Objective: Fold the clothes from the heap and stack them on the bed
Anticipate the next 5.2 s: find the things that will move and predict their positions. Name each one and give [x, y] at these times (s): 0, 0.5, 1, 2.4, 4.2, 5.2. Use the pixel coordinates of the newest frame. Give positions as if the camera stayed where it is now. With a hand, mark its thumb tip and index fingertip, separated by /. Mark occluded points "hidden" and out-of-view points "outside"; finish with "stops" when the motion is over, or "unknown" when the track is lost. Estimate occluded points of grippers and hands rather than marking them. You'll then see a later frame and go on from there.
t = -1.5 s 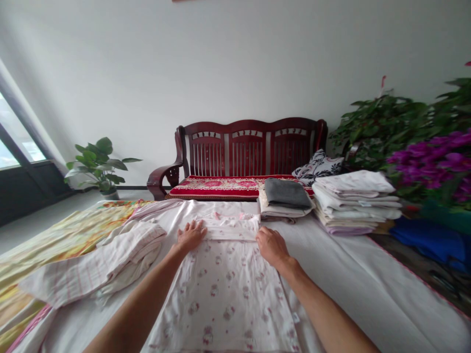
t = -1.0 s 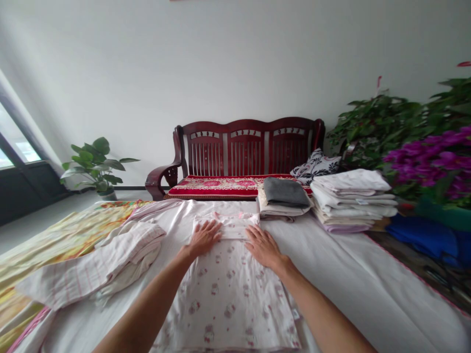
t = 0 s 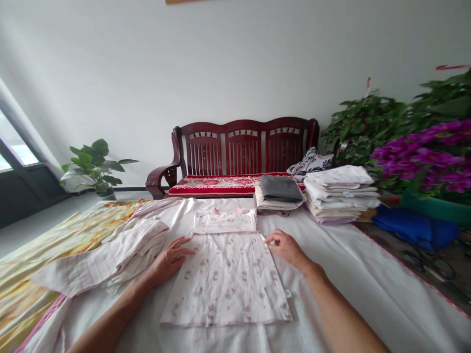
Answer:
white patterned baby shirt: [227, 263] [226, 265] [228, 252] [228, 230] [242, 228] [239, 228]
left hand: [185, 258]/[193, 255] [175, 292]/[188, 280] [190, 273]/[193, 263] [195, 215]/[196, 219] unknown
right hand: [272, 247]/[265, 245] [281, 275]/[273, 271] [271, 263]/[255, 251] [259, 210]/[259, 218] [266, 227]/[263, 219] [261, 229]/[254, 225]

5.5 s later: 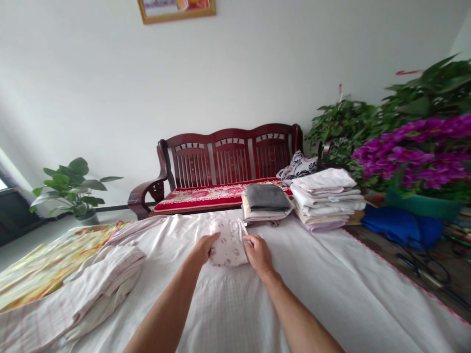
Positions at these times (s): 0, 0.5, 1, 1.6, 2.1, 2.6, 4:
white patterned baby shirt: [228, 243] [236, 237] [239, 252] [314, 151] [334, 168] [324, 177] [321, 177]
pink striped pants: [72, 295] [72, 295] [72, 295] [72, 295] [72, 295] [72, 295] [53, 311]
left hand: [224, 231]/[221, 236] [227, 227]/[227, 218] [213, 244]/[214, 239] [224, 256]/[222, 250] [224, 258]/[225, 254] [223, 259]/[225, 255] [126, 264]/[124, 258]
right hand: [249, 243]/[242, 239] [255, 229]/[244, 226] [242, 242]/[240, 234] [317, 155]/[322, 155] [329, 164]/[336, 160] [331, 170]/[338, 170] [249, 249]/[248, 247]

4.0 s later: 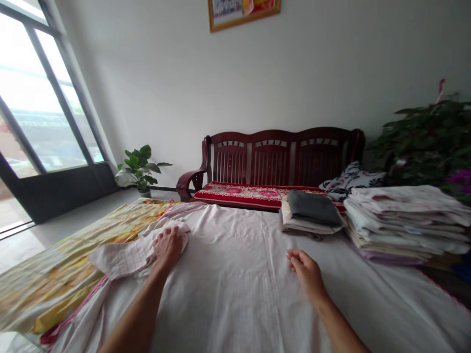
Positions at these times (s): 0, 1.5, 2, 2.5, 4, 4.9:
pink striped pants: [136, 253] [198, 262] [234, 271] [232, 270] [242, 269] [276, 265]
cream garment with gray trim: [173, 262] [173, 262] [157, 249] [166, 245] hidden [144, 248]
left hand: [180, 235]/[178, 230] [215, 233]/[217, 236] [188, 241]/[186, 239] [173, 221]/[170, 224] unknown
right hand: [289, 255]/[286, 253] [289, 256]/[286, 253] [293, 258]/[286, 251] [292, 258]/[285, 252] [292, 249]/[293, 239] [334, 261]/[330, 244]

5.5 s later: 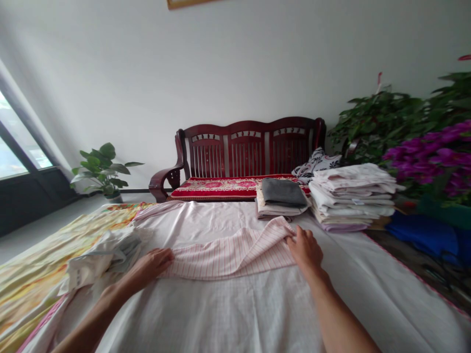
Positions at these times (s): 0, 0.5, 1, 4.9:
left hand: [172, 260]/[171, 264] [181, 270]/[184, 265] [190, 259]/[191, 263] [185, 215]/[183, 215]

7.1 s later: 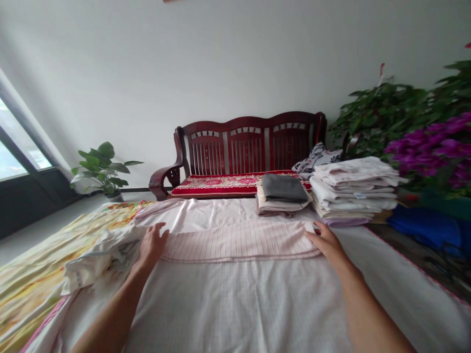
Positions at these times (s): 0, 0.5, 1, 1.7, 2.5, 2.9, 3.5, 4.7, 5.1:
pink striped pants: [237, 242] [240, 241] [238, 242] [235, 241] [239, 242] [239, 241] [261, 241] stops
left hand: [167, 229]/[166, 224] [193, 244]/[195, 234] [195, 246]/[195, 233] [177, 241]/[177, 232] [170, 239]/[166, 236] unknown
right hand: [305, 229]/[308, 218] [311, 232]/[313, 219] [278, 242]/[278, 228] [294, 235]/[292, 227] [320, 234]/[318, 225] [319, 234]/[316, 225] [318, 235]/[313, 226] [311, 231]/[316, 228] [311, 231]/[311, 222]

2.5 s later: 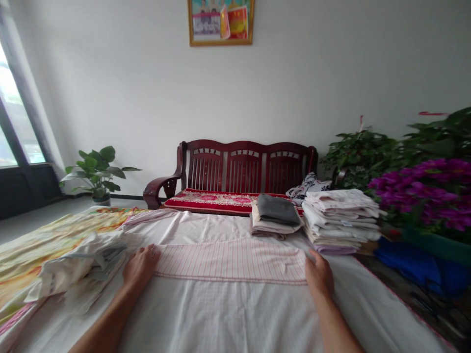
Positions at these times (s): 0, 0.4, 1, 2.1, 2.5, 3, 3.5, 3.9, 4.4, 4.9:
pink striped pants: [230, 261] [230, 260] [253, 261] [250, 262] [250, 260] [224, 258] [231, 254] [248, 257] [256, 257] [251, 257]
right hand: [310, 259]/[309, 250] [309, 259]/[307, 249] [308, 260]/[304, 251] [302, 255]/[307, 253] [302, 256]/[302, 246] [285, 252]/[282, 245] [289, 255]/[284, 248] [290, 256]/[283, 247] [279, 248]/[274, 237] [270, 258]/[273, 244]

